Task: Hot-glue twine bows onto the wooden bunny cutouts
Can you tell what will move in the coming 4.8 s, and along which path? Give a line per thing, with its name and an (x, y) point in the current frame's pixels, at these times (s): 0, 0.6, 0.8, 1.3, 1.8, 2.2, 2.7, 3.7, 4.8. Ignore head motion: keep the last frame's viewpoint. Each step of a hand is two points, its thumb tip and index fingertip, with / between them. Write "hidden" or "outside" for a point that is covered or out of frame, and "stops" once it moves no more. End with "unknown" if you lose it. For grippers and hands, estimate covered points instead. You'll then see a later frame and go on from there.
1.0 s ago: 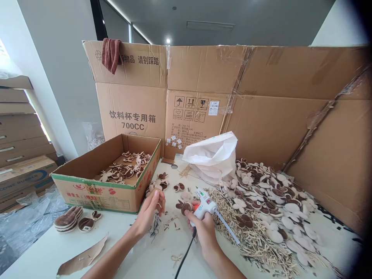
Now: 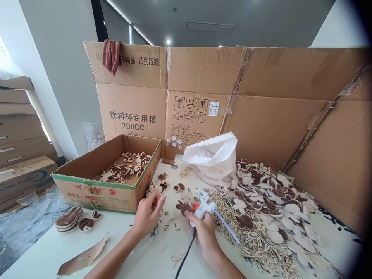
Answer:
left hand: (164, 197)/(158, 207) (156, 189)/(160, 206) (162, 194)/(160, 208) (166, 201)/(172, 196) (168, 205)/(174, 203) (165, 198)/(166, 199) (159, 199)/(167, 200) (165, 199)/(162, 194) (163, 197)/(164, 192)

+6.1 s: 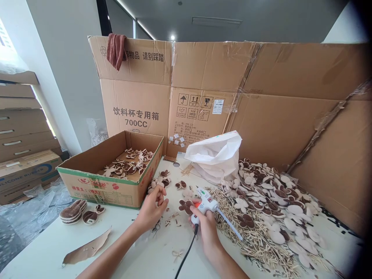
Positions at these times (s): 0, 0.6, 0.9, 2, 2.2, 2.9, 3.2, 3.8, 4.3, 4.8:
white hot glue gun: (207, 203) (204, 203) (200, 205) (196, 208) (195, 208) (196, 208) (196, 208) (196, 207) (200, 204) (201, 204)
brown bunny cutout: (186, 206) (182, 209) (180, 205) (170, 191) (169, 191) (171, 193) (171, 193) (170, 191) (179, 200) (183, 205)
left hand: (168, 199)/(166, 197) (183, 219)/(177, 215) (179, 206)/(178, 209) (170, 192)/(167, 192) (170, 192)/(168, 192) (170, 193)/(169, 193) (170, 193)/(169, 193) (168, 192)/(168, 191) (176, 201)/(175, 199) (180, 209)/(179, 207)
right hand: (191, 204)/(194, 201) (188, 206)/(190, 200) (184, 209)/(185, 204) (185, 208)/(185, 219) (182, 210)/(184, 219) (183, 209)/(185, 218) (183, 209)/(186, 220) (183, 209)/(186, 219) (187, 205)/(186, 206) (185, 208)/(188, 207)

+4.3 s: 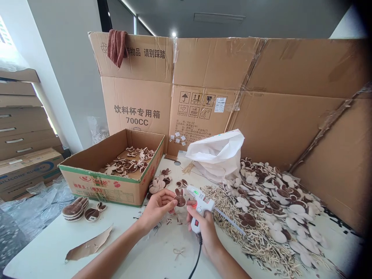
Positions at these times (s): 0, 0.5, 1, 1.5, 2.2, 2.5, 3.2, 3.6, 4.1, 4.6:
brown bunny cutout: (180, 198) (184, 204) (188, 200) (188, 200) (182, 206) (181, 206) (180, 208) (178, 208) (176, 210) (179, 207)
twine bow: (179, 253) (179, 253) (180, 250) (184, 218) (183, 203) (182, 204) (181, 206) (180, 208) (181, 211) (180, 207)
left hand: (178, 199)/(176, 198) (182, 207)/(180, 205) (178, 255)/(181, 244) (183, 216)/(183, 218) (178, 202)/(179, 203) (178, 202)/(178, 203) (178, 201)/(177, 201) (180, 206)/(179, 213) (180, 209)/(179, 214) (186, 211)/(184, 218)
right hand: (189, 204)/(187, 205) (187, 206)/(189, 205) (192, 202)/(194, 207) (192, 201)/(194, 205) (185, 207)/(187, 209) stops

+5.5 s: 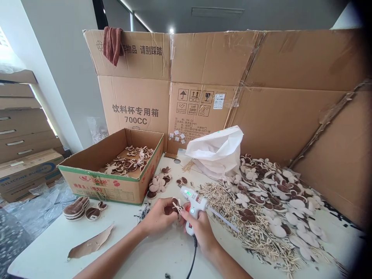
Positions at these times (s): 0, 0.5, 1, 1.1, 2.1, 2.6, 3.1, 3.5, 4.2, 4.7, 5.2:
white hot glue gun: (195, 201) (204, 200) (201, 200) (201, 200) (204, 200) (196, 201) (200, 200) (198, 200) stops
brown bunny cutout: (177, 206) (186, 198) (184, 198) (184, 198) (187, 197) (178, 205) (179, 211) (179, 213) stops
twine bow: (178, 208) (186, 197) (184, 199) (185, 199) (187, 197) (180, 205) (180, 209) stops
left hand: (179, 213)/(181, 216) (178, 199)/(179, 202) (186, 216)/(185, 217) (187, 218)/(185, 218) (173, 193)/(168, 202) (176, 196)/(178, 201) (177, 199)/(177, 205) (179, 203)/(178, 208) (181, 204)/(180, 211) stops
right hand: (181, 207)/(184, 209) (190, 200)/(191, 203) (188, 201)/(189, 205) (188, 201)/(189, 204) (190, 199)/(191, 202) (184, 205)/(184, 208) stops

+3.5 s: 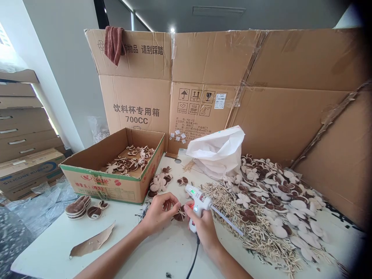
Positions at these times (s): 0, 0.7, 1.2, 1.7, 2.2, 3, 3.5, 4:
white hot glue gun: (199, 200) (198, 200) (197, 201) (197, 201) (198, 200) (194, 200) (193, 204) (193, 206)
brown bunny cutout: (180, 213) (180, 214) (179, 214) (178, 213) (177, 200) (171, 187) stops
twine bow: (181, 212) (182, 210) (181, 211) (181, 212) (178, 197) (171, 185) (168, 184) (168, 184)
left hand: (180, 203)/(179, 208) (182, 204)/(181, 211) (182, 203)/(182, 211) (182, 202)/(181, 210) (176, 193)/(177, 199) (172, 188)/(169, 190) (169, 186)/(166, 188) (169, 186)/(166, 188)
right hand: (186, 204)/(187, 207) (186, 203)/(187, 207) (185, 204)/(186, 209) (185, 204)/(187, 208) (185, 203)/(186, 205) (186, 202)/(183, 210) (184, 208)/(184, 217) (183, 209)/(184, 217)

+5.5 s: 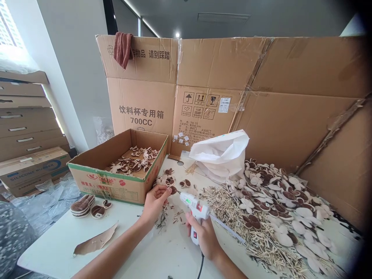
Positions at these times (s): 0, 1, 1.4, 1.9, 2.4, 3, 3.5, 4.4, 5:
white hot glue gun: (197, 208) (202, 207) (205, 204) (203, 203) (208, 203) stops
brown bunny cutout: (171, 188) (170, 187) (179, 200) (185, 212) (189, 205) stops
twine bow: (171, 186) (169, 185) (180, 197) (186, 209) (190, 204) stops
left hand: (172, 187)/(169, 190) (170, 186)/(168, 189) (179, 196)/(180, 200) (185, 206)/(181, 205) (169, 201)/(172, 200) (177, 204)/(179, 205) (183, 204)/(183, 201) (184, 204)/(183, 206) (185, 208)/(183, 208)
right hand: (187, 210)/(190, 224) (192, 207)/(188, 211) (196, 202)/(192, 207) (190, 205)/(192, 209) (195, 201)/(197, 207) stops

